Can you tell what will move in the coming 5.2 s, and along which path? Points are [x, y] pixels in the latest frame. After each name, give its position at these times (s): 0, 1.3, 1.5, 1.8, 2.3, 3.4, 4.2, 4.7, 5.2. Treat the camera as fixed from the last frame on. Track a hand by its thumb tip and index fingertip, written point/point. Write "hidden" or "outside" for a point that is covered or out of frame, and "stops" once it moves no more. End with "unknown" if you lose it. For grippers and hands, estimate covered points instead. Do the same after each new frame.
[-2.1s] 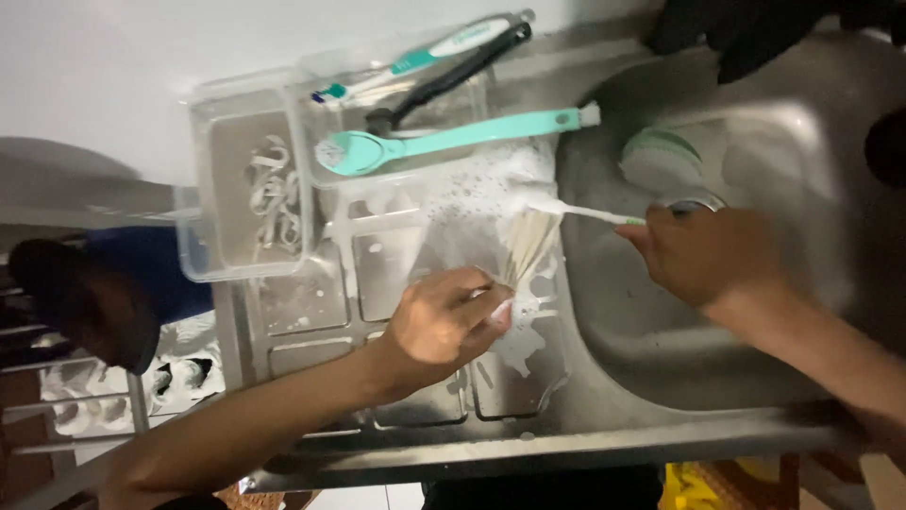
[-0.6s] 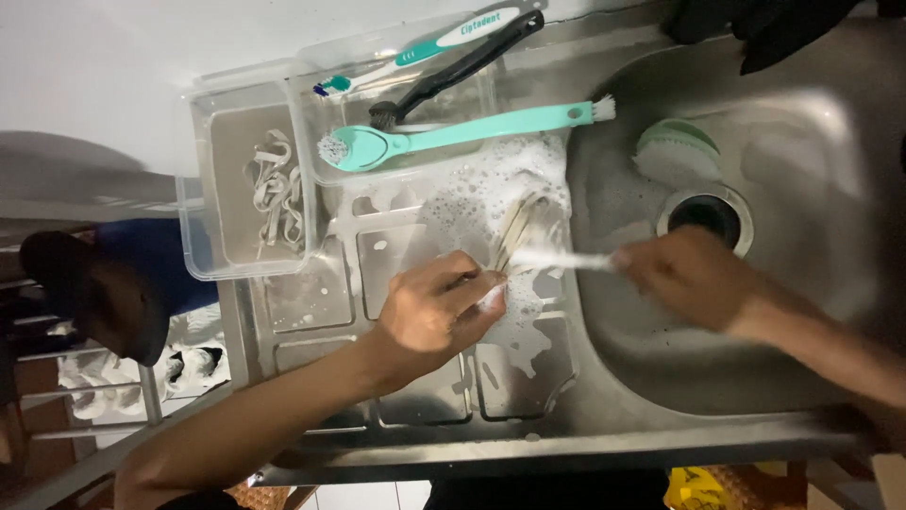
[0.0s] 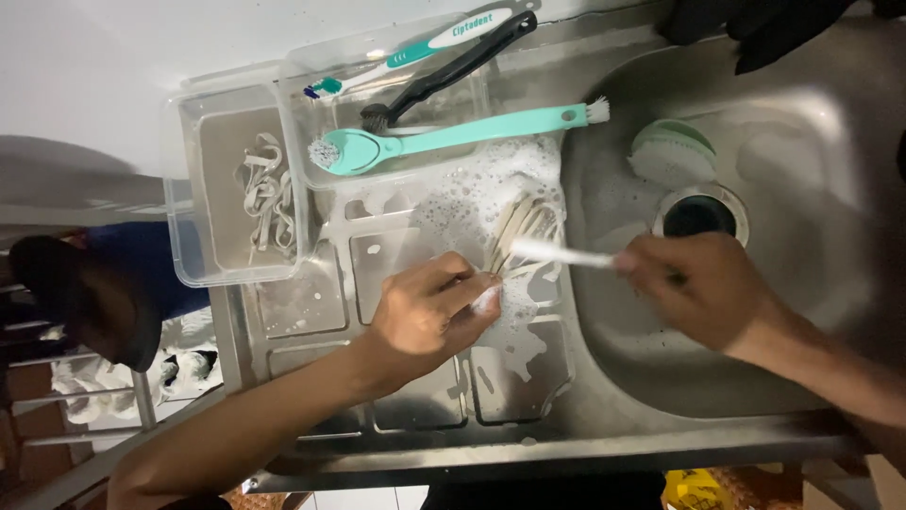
white toothbrush with green grip: [602, 261] [570, 286] [581, 276] [573, 270] [571, 274] [590, 218] [616, 202] [674, 178] [590, 246]
bundle of white shoelace: [512, 238] [516, 251] [517, 248] [514, 245] [512, 254] [516, 269] [533, 303] [497, 287] [486, 291]
left hand: [497, 292]/[496, 283] [501, 300]/[496, 291] [500, 302]/[501, 287] [499, 304]/[495, 292] [499, 317]/[493, 302] [501, 331]/[505, 319] [469, 286]/[544, 263] [468, 274]/[473, 264] [496, 368]/[478, 344]
right hand: [625, 263]/[632, 296] [621, 299]/[568, 273] [618, 282]/[578, 255] [619, 273]/[575, 250] [609, 278]/[571, 256] [631, 243]/[604, 223] [632, 223]/[604, 210] [696, 195]/[672, 246] [620, 264]/[586, 225]

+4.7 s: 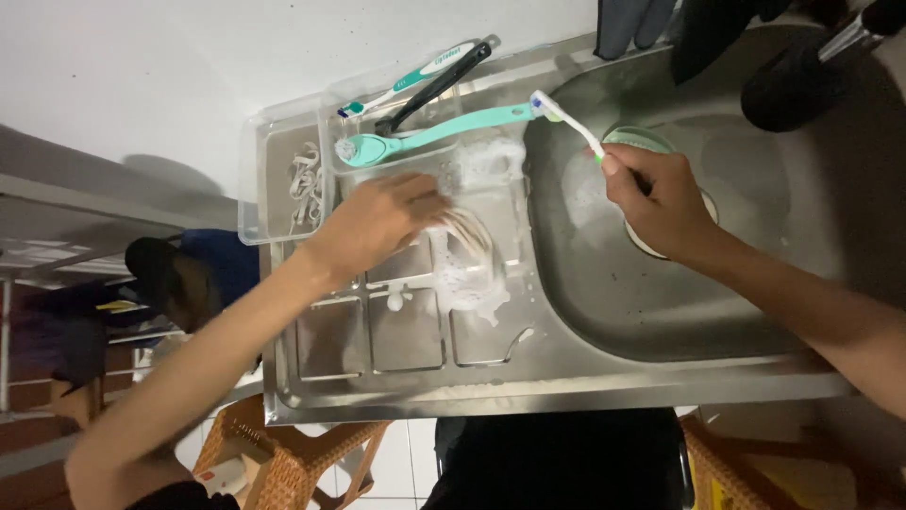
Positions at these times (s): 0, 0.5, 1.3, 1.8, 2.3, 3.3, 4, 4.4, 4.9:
white toothbrush with green grip: [590, 140] [537, 201] [527, 219] [522, 217] [541, 196] [550, 206] [540, 215] [533, 217] [530, 225]
bundle of white shoelace: [464, 234] [449, 227] [466, 208] [466, 200] [465, 206] [495, 200] [487, 209] stops
left hand: [441, 221]/[446, 215] [454, 285]/[445, 273] [509, 323]/[539, 271] [515, 308]/[543, 271] [491, 284]/[526, 272] [460, 236]/[456, 201] [448, 224]/[449, 205] [457, 238]/[439, 217] [452, 237]/[447, 236]
right hand: [608, 152]/[600, 197] [559, 213]/[534, 186] [541, 222]/[532, 214] [533, 217]/[522, 208] [544, 194]/[546, 192] [559, 212]/[564, 207] [550, 221]/[563, 224] [553, 231]/[533, 205] [571, 247]/[527, 209]

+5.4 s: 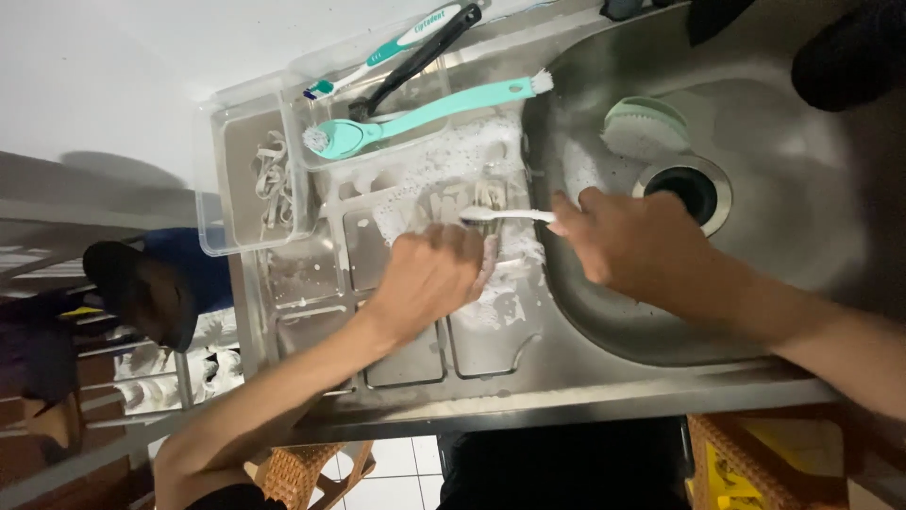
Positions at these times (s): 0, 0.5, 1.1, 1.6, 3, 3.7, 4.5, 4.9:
white toothbrush with green grip: [545, 215] [551, 187] [555, 189] [545, 221] [563, 187] [556, 204] [568, 178] [546, 215]
bundle of white shoelace: [481, 210] [494, 188] [486, 179] [483, 189] [491, 206] [494, 197] [494, 202] [487, 196]
left hand: [474, 267]/[460, 258] [437, 235]/[460, 224] [464, 199]/[449, 203] [473, 221]/[483, 222] [492, 238]/[477, 227] [485, 235]/[471, 232] [492, 240]/[475, 230] [483, 233]/[467, 224]
right hand: [578, 219]/[557, 193] [569, 210]/[540, 188] [577, 210]/[563, 185] [559, 233]/[541, 215] [586, 186]/[577, 192] [571, 202]/[555, 188] [585, 182]/[574, 160] [575, 207]/[544, 198]

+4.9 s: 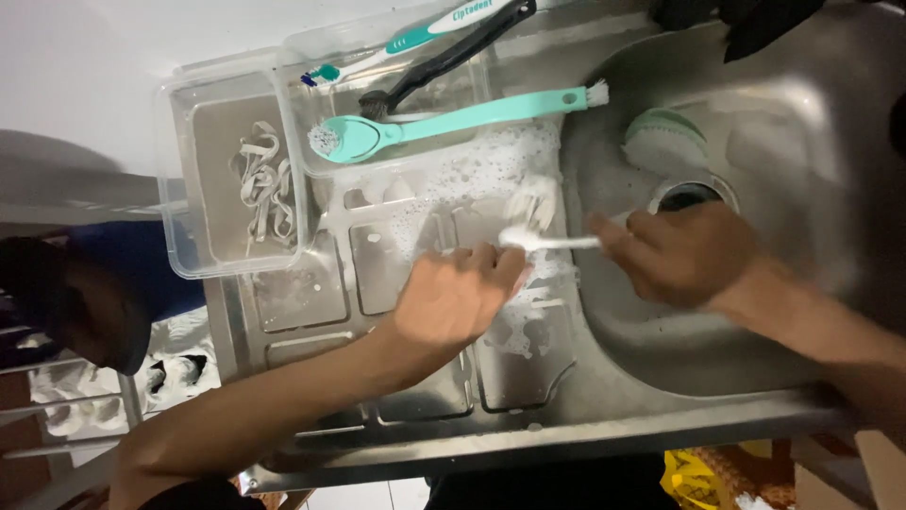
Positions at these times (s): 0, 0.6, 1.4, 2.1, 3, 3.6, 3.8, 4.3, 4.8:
white toothbrush with green grip: [592, 242] [608, 191] [602, 219] [592, 234] [604, 244] [597, 245] [597, 255] [600, 242] [601, 217]
bundle of white shoelace: [531, 220] [530, 227] [519, 235] [523, 232] [519, 220] [522, 221] stops
left hand: [527, 262]/[504, 248] [502, 259]/[505, 254] [491, 269]/[488, 297] [497, 275]/[495, 281] [504, 273]/[492, 283] [513, 276]/[497, 282] [519, 282]/[497, 290] [517, 283]/[497, 291] [512, 275]/[503, 278]
right hand: [622, 236]/[593, 225] [621, 193]/[615, 171] [614, 224]/[609, 207] [612, 241]/[606, 230] [629, 250]/[631, 250] [622, 241]/[644, 252] [623, 271]/[645, 276] [629, 247]/[645, 260] [620, 237]/[620, 236]

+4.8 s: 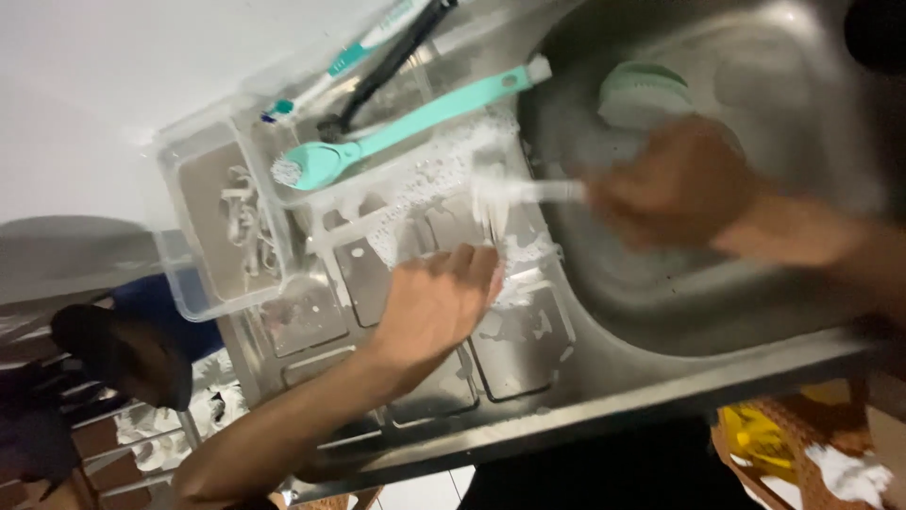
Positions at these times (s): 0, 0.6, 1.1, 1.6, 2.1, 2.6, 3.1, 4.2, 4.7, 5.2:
white toothbrush with green grip: [569, 190] [577, 169] [575, 180] [580, 169] [575, 178] [562, 224] [582, 189] [594, 169] [590, 170] [582, 172]
bundle of white shoelace: [494, 215] [503, 220] [500, 219] [502, 215] [498, 219] [499, 217] [503, 229] stops
left hand: [491, 264]/[484, 268] [490, 269]/[484, 273] [497, 268]/[485, 263] [497, 265]/[482, 268] [493, 270]/[490, 255] [497, 271]/[475, 281] [490, 278]/[474, 294] [486, 275]/[487, 279] [485, 277]/[501, 258] [504, 270]/[482, 285]
right hand: [591, 207]/[594, 205] [587, 172]/[585, 157] [593, 182]/[578, 175] [595, 167]/[589, 161] [595, 184]/[583, 171] [582, 221]/[627, 231] [591, 196]/[596, 207] [604, 172]/[660, 196] [597, 173]/[667, 190] [594, 172]/[656, 181]

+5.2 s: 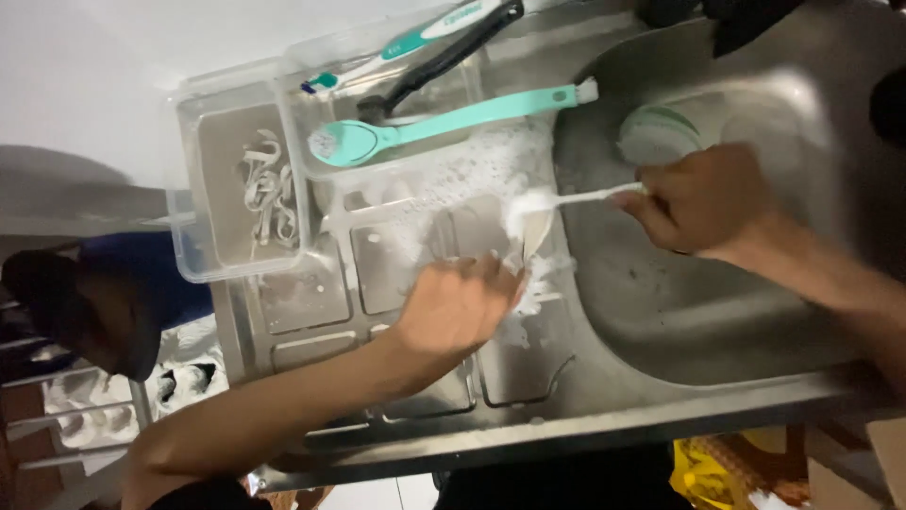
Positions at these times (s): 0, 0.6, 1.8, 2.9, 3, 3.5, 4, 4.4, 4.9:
white toothbrush with green grip: [606, 194] [619, 200] [567, 216] [622, 162] [585, 208] [624, 141] [566, 220] [606, 182] [606, 210]
bundle of white shoelace: [534, 235] [541, 247] [538, 253] [544, 250] [541, 257] [545, 252] [544, 257] [547, 258] [548, 252]
left hand: [524, 275]/[497, 287] [520, 282]/[525, 275] [490, 279]/[504, 290] [486, 291]/[508, 287] [482, 290]/[502, 295] [484, 296]/[504, 295] [495, 288]/[508, 288] [503, 285]/[515, 283] [506, 283]/[524, 277]
right hand: [618, 195]/[673, 214] [650, 163]/[679, 193] [586, 167]/[632, 192] [663, 128]/[683, 147] [615, 160]/[649, 177] [658, 105]/[689, 124] [594, 176]/[628, 200] [640, 153]/[663, 169] [649, 166]/[668, 179]

